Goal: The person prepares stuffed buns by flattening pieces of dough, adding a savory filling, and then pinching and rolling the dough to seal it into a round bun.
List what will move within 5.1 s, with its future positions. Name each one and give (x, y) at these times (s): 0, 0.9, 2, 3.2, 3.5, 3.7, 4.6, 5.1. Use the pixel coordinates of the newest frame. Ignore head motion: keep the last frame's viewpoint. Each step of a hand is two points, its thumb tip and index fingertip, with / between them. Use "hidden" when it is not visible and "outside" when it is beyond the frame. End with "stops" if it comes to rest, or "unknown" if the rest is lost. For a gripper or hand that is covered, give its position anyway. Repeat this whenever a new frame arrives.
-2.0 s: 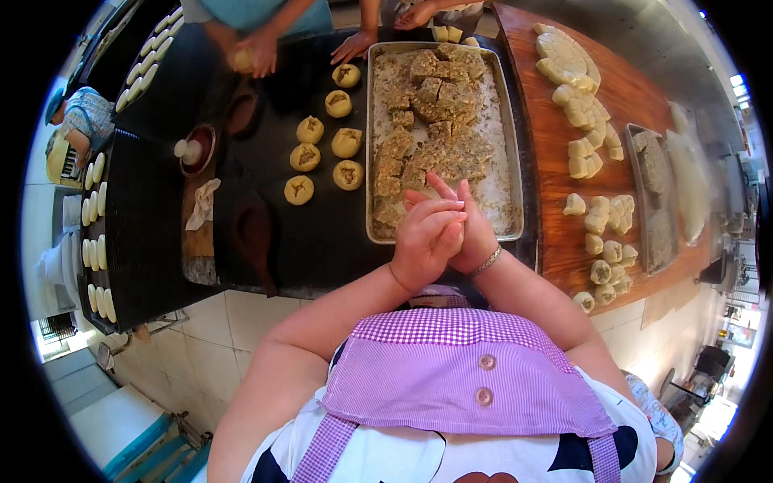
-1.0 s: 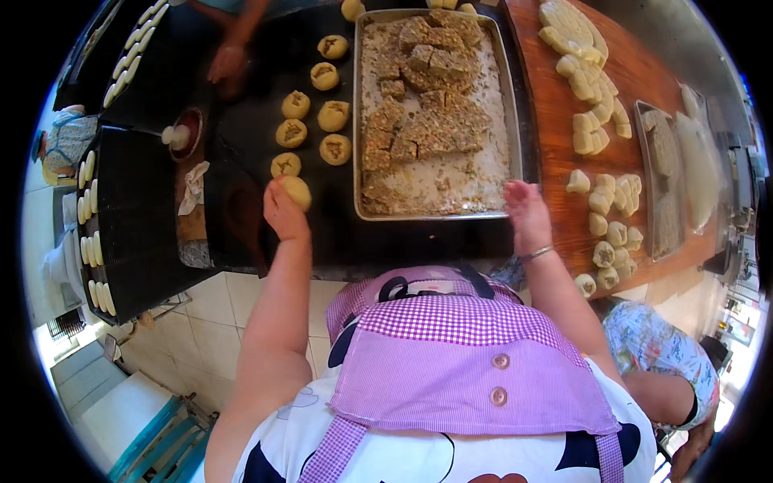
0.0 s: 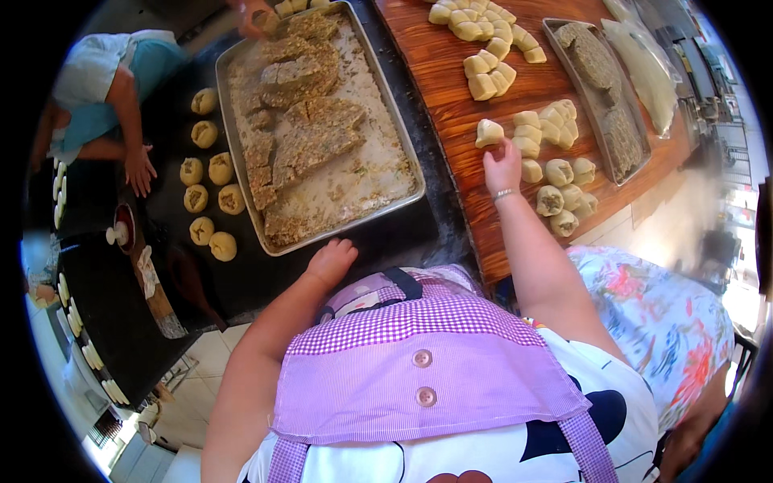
piece of pale dough: (489, 133) (485, 175) hidden (495, 183) (491, 182) (490, 184) (480, 185) (480, 174)
left hand: (344, 263)/(350, 256) (324, 218)/(330, 204) (343, 227)/(351, 215) (351, 240)/(359, 222) (359, 243)/(370, 227) (371, 243)/(383, 227) (457, 215)/(447, 182) (489, 201)/(464, 179)
right hand: (484, 151)/(499, 140) (470, 189)/(484, 165) (462, 153)/(482, 138) (436, 196)/(456, 168) (442, 202)/(468, 176) (442, 208)/(466, 180) (484, 197)/(509, 188) (487, 184)/(498, 170)

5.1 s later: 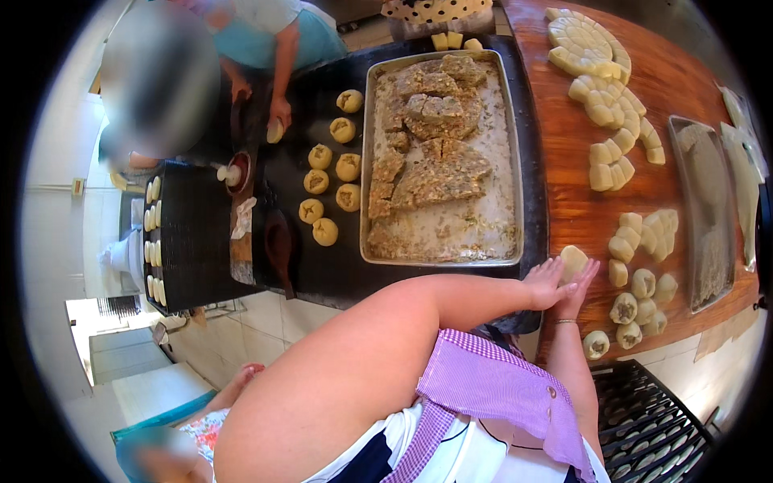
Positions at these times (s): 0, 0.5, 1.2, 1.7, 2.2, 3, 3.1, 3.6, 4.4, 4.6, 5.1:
piece of pale dough: (572, 262) (570, 264) (567, 266) (570, 267) (427, 255) (400, 269) (401, 268) (411, 258) (448, 240) (451, 240) (459, 231)
chunk of brown filling: hidden hidden hidden hidden hidden (484, 226) (483, 222) (460, 224) (451, 238) (456, 240) (464, 240)
left hand: (573, 288)/(559, 259) (522, 285)/(523, 259) (464, 261)/(468, 237) (459, 256)/(461, 241) (394, 226)/(437, 230) (376, 247)/(407, 246) (377, 247)/(408, 246) (385, 240)/(412, 236) (431, 222)/(450, 217) (442, 225)/(453, 219) (456, 220)/(458, 213)
right hand: (578, 272)/(593, 261) (554, 250)/(576, 228) (563, 270)/(592, 255) (571, 273)/(579, 268) (486, 227)/(488, 219) (482, 235)/(481, 203) (479, 235)/(477, 201) (455, 238)/(464, 214) (475, 212)/(450, 218) (480, 214)/(451, 216) (470, 219)/(463, 208)

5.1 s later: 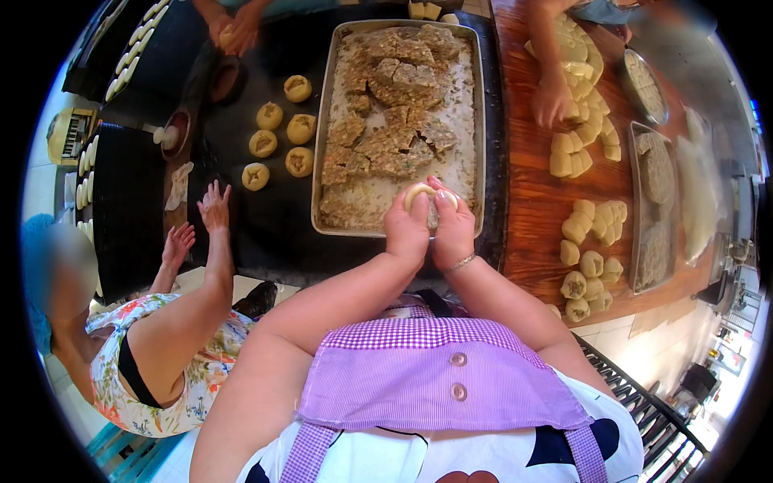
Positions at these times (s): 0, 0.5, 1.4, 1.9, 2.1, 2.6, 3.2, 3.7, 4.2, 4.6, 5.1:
piece of pale dough: (426, 203) (418, 190) (429, 188) (420, 178) (421, 189) (423, 177) (409, 189) (425, 201) (431, 196) (436, 200) (443, 218)
chunk of brown filling: (431, 213) (426, 197) (434, 204) (420, 176) (420, 191) (424, 181) hidden hidden (434, 193) (439, 201) (446, 213)
left hand: (425, 191)/(424, 184) (422, 182)/(421, 169) (432, 182)/(429, 167) (400, 165)/(405, 150) (407, 173)/(415, 160) (400, 164)/(406, 149) (412, 182)/(416, 168) (421, 189)/(428, 178) (417, 186)/(428, 168) (427, 197)/(438, 179) (449, 235)/(442, 184)
right hand: (440, 191)/(431, 180) (442, 179)/(428, 172) (442, 178)/(433, 164) (455, 166)/(428, 159) (439, 174)/(429, 161) (437, 166)/(426, 159) (426, 187)/(416, 175) (425, 204)/(424, 183) (438, 187)/(435, 171) (435, 193)/(436, 182) (444, 225)/(450, 192)

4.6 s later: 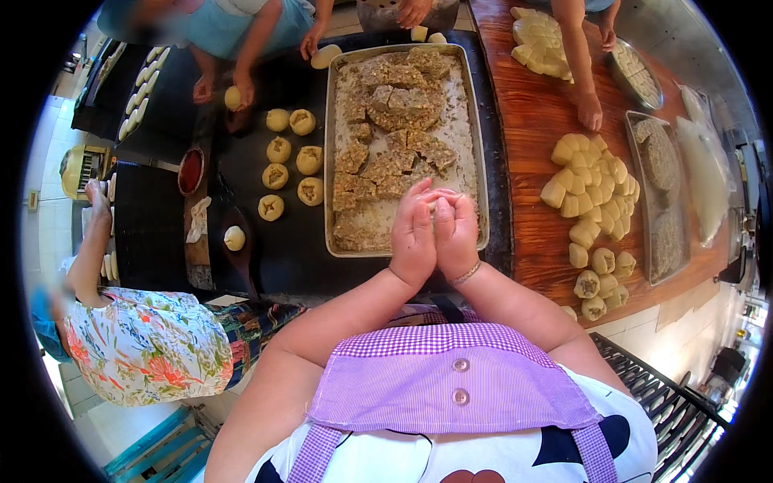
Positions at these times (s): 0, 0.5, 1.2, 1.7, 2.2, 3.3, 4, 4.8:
piece of pale dough: (436, 211) (443, 226) (438, 238) (443, 239) (446, 270) (414, 256) (414, 254) (383, 234)
chunk of brown filling: (439, 212) (446, 221) (436, 230) hidden hidden hidden hidden hidden
left hand: (425, 207)/(436, 191) (449, 241)/(439, 195) (447, 232)/(448, 208) (453, 236)/(444, 201) (454, 264)/(459, 247) (412, 246)/(414, 229) (403, 235)/(414, 204) (360, 212)/(383, 209)
right hand: (434, 205)/(436, 195) (444, 232)/(448, 201) (451, 214)/(442, 186) (459, 201)/(432, 202) (465, 207)/(425, 215) (436, 217)/(408, 210) (436, 207)/(400, 214) (409, 202)/(381, 202)

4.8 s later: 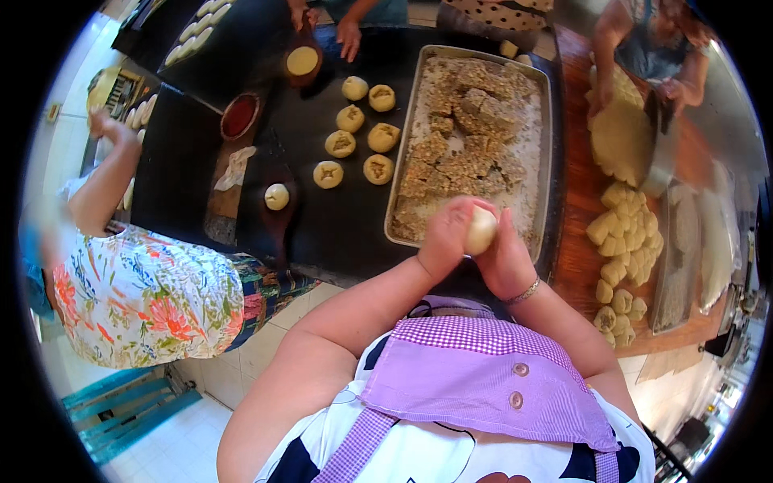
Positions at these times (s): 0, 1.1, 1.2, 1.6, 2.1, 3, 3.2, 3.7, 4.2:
piece of pale dough: (478, 229) (330, 173) stops
piece of pale dough: (604, 291) (604, 291) (604, 288) (579, 285) (568, 280) hidden hidden (568, 293) (570, 291)
left hand: (463, 202)/(481, 206) (348, 177)/(343, 157) (378, 208)/(380, 186) (419, 257)/(425, 237) (467, 259)/(478, 246) (456, 264)/(463, 258) (468, 258)/(475, 253) (489, 272)/(496, 264) (537, 294)/(560, 285)
right hand: (508, 206)/(472, 198) (574, 298)/(585, 297) (587, 293)/(604, 288) (578, 289)/(583, 285) (552, 275)/(574, 277) (559, 274)/(574, 262) (559, 272)/(575, 259) (569, 284)/(587, 276) (576, 281)/(590, 274)

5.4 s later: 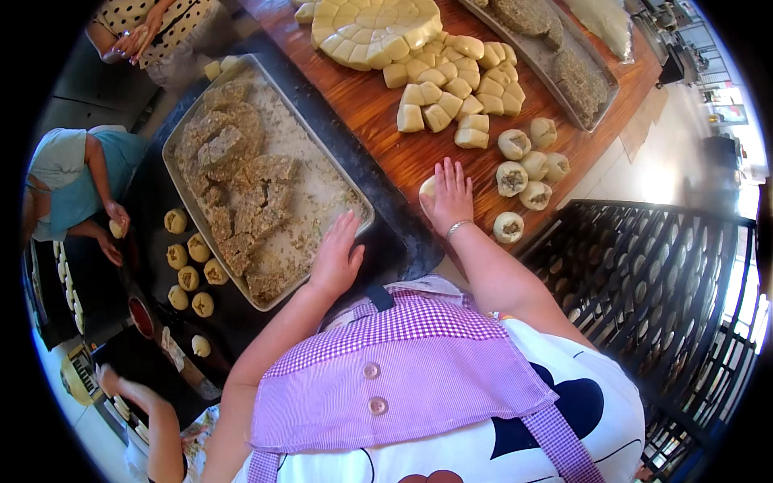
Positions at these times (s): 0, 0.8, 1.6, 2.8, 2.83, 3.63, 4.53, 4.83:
piece of pale dough: (431, 191) (364, 224) (280, 310) (276, 263) (276, 264) (282, 238) (261, 253) (265, 244)
chunk of brown filling: hidden hidden (319, 215) (274, 260) (273, 260) (286, 240) (269, 255) hidden
left hand: (358, 246)/(355, 216) (303, 260)/(323, 248) (250, 307)/(271, 283) (256, 260)/(270, 240) (254, 261)/(269, 240) (261, 242)/(269, 228) (245, 253)/(248, 232) (264, 244)/(257, 230)
right hand: (426, 196)/(442, 166) (371, 225)/(369, 211) (315, 234)/(309, 205) (274, 254)/(261, 219) (268, 247)/(262, 204) (285, 214)/(278, 224) (259, 223)/(258, 224) (262, 239)/(257, 229)

